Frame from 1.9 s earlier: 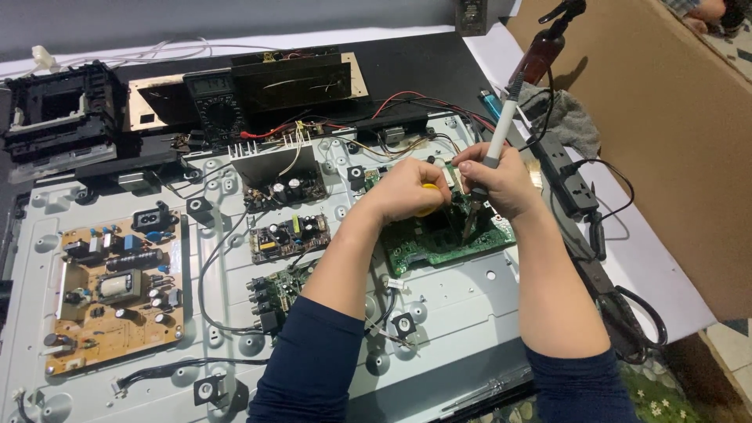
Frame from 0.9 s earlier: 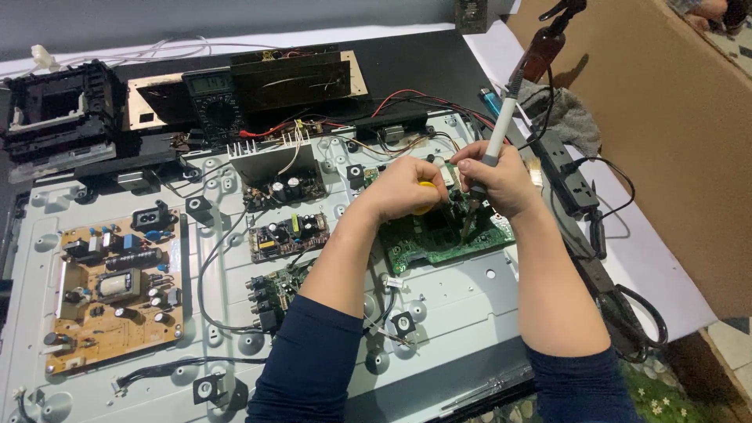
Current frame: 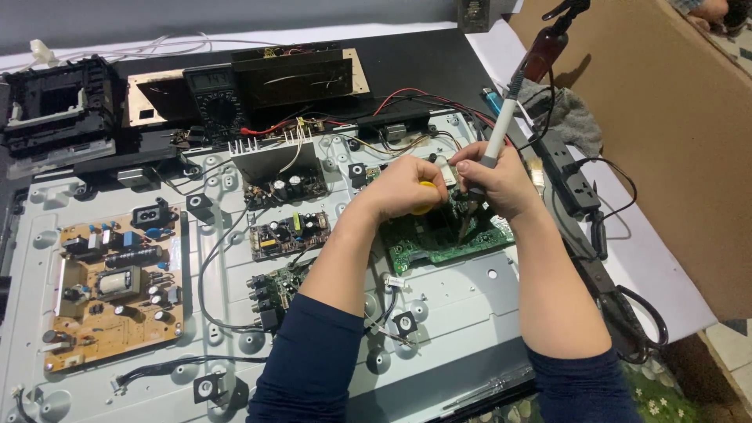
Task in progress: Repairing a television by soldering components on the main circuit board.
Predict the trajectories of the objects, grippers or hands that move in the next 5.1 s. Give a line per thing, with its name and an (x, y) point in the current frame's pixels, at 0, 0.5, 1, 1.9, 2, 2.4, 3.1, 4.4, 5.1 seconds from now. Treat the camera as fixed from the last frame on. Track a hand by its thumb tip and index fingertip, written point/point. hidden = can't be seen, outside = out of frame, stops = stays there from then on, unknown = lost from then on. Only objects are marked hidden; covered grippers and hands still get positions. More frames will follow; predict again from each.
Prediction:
yellow solder wire spool: (424, 194) (424, 194) (423, 194) (420, 193) (420, 193) (416, 191) (416, 192) (408, 192) (411, 156)
left hand: (438, 202)/(448, 204) (433, 202)/(446, 205) (431, 202)/(444, 204) (430, 201)/(442, 203) (428, 201)/(441, 203) (423, 198)/(436, 201) (426, 201)/(437, 204) (416, 198)/(424, 204) (425, 169)/(438, 168)
right hand: (454, 166)/(454, 160) (454, 167)/(454, 161) (455, 167)/(454, 161) (454, 164)/(454, 159) (454, 164)/(454, 159) (456, 160)/(454, 156) (452, 164)/(450, 159) (446, 168)/(444, 162) (478, 140)/(466, 145)

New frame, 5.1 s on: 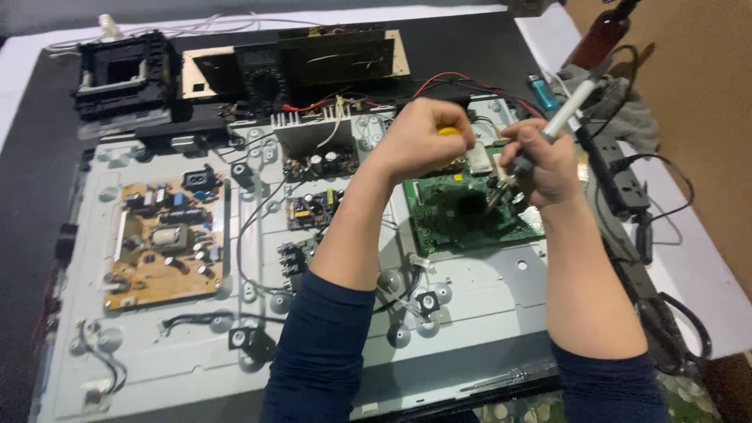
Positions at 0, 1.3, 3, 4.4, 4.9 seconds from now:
grey-handled soldering iron: (555, 127) (550, 135) (552, 129) (552, 160) (548, 168)
yellow solder wire spool: (449, 135) (396, 175) hidden (399, 197) (401, 200)
left hand: (462, 149)/(475, 150) (405, 183)/(419, 169) (465, 349)/(490, 359) (412, 199)/(413, 203) (417, 202)/(415, 201)
right hand: (521, 125)/(507, 130) (515, 125)/(511, 133) (521, 123)/(509, 133) (490, 169)/(498, 176) (476, 172)/(489, 184)

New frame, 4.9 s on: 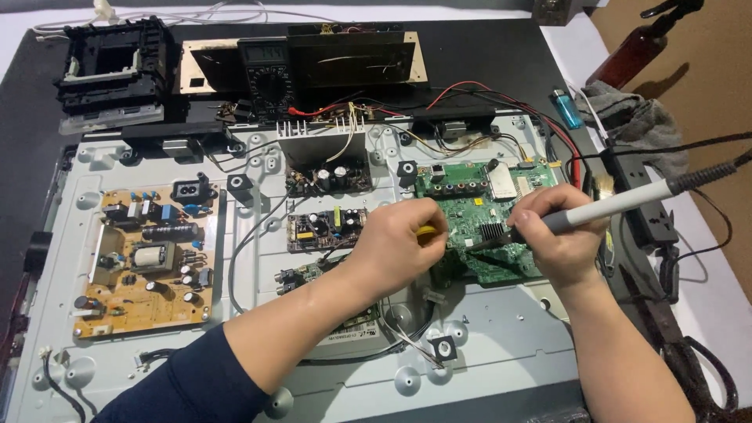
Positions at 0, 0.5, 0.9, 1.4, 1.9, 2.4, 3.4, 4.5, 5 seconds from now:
grey-handled soldering iron: (599, 210) (597, 214) (613, 222) (609, 221) (612, 219) (599, 222) stops
yellow solder wire spool: (425, 233) (427, 234) (438, 245) (439, 244) (433, 239) stops
left hand: (443, 235)/(441, 235) (444, 234)/(442, 233) (451, 242)/(449, 252) (451, 242)/(451, 250) (445, 240)/(445, 246) (444, 241)/(445, 246) (438, 239)/(440, 243) stops
right hand: (512, 206)/(526, 221) (511, 211)/(524, 226) (531, 217)/(545, 225) (525, 218)/(539, 226) (528, 222)/(540, 230) (518, 226)/(530, 230) (514, 222)/(529, 229) stops

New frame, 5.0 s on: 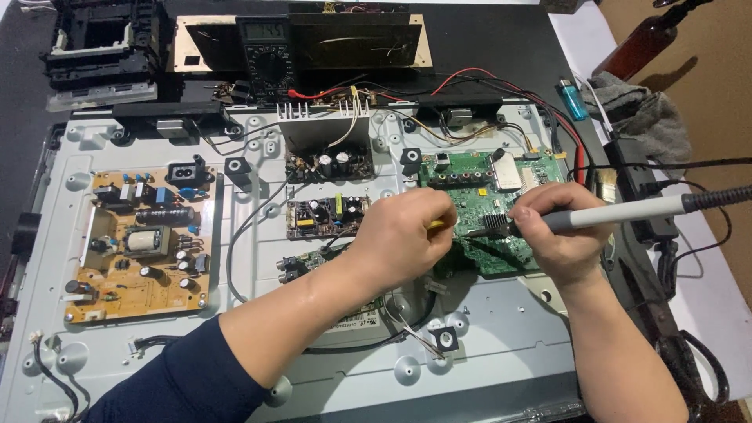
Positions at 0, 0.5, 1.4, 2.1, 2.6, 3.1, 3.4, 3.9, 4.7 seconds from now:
grey-handled soldering iron: (606, 214) (609, 213) (610, 215) (610, 214) (601, 215) (597, 215) (597, 215) (594, 214) (591, 215)
right hand: (518, 207)/(531, 216) (516, 202)/(526, 214) (515, 202)/(526, 214) (514, 202)/(524, 213) (510, 204)/(516, 212) (507, 203)/(513, 209) (507, 203)/(514, 210) (503, 205)/(512, 210) (502, 208)/(510, 209)

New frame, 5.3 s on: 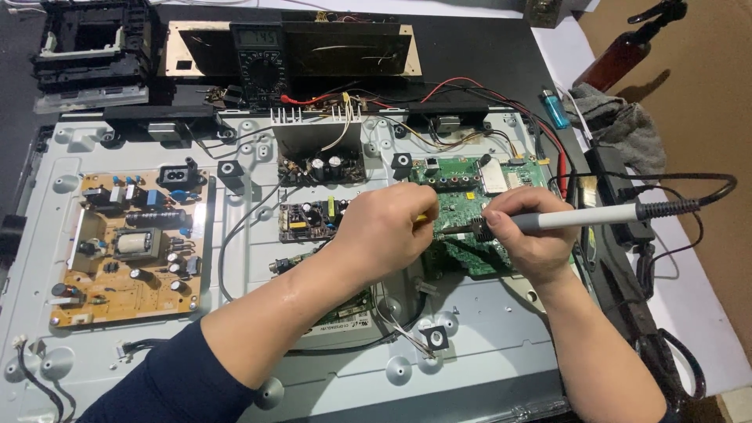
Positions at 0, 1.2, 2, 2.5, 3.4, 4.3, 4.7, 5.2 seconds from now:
yellow solder wire spool: (419, 219) (418, 215) (417, 213) (418, 215) (410, 206) stops
left hand: (426, 219)/(433, 220) (419, 215)/(427, 219) (418, 211)/(423, 218) (419, 214)/(425, 218) (409, 209)/(415, 212) stops

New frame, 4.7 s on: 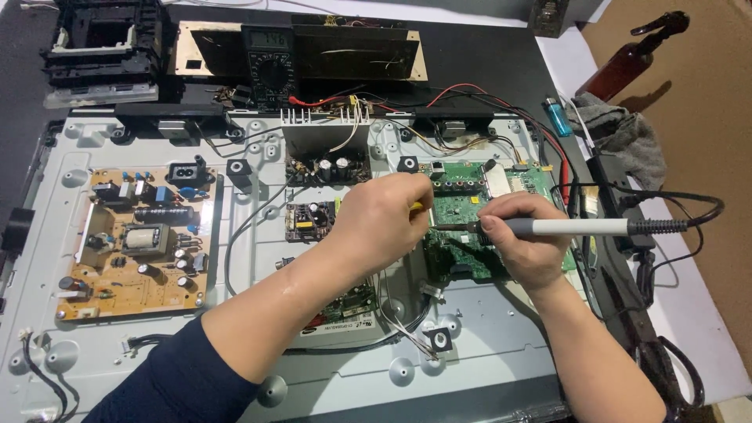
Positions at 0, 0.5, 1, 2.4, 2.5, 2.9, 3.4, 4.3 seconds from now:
right hand: (481, 215)/(490, 214) (480, 215)/(489, 214) (484, 212)/(494, 212) (487, 203)/(497, 208) stops

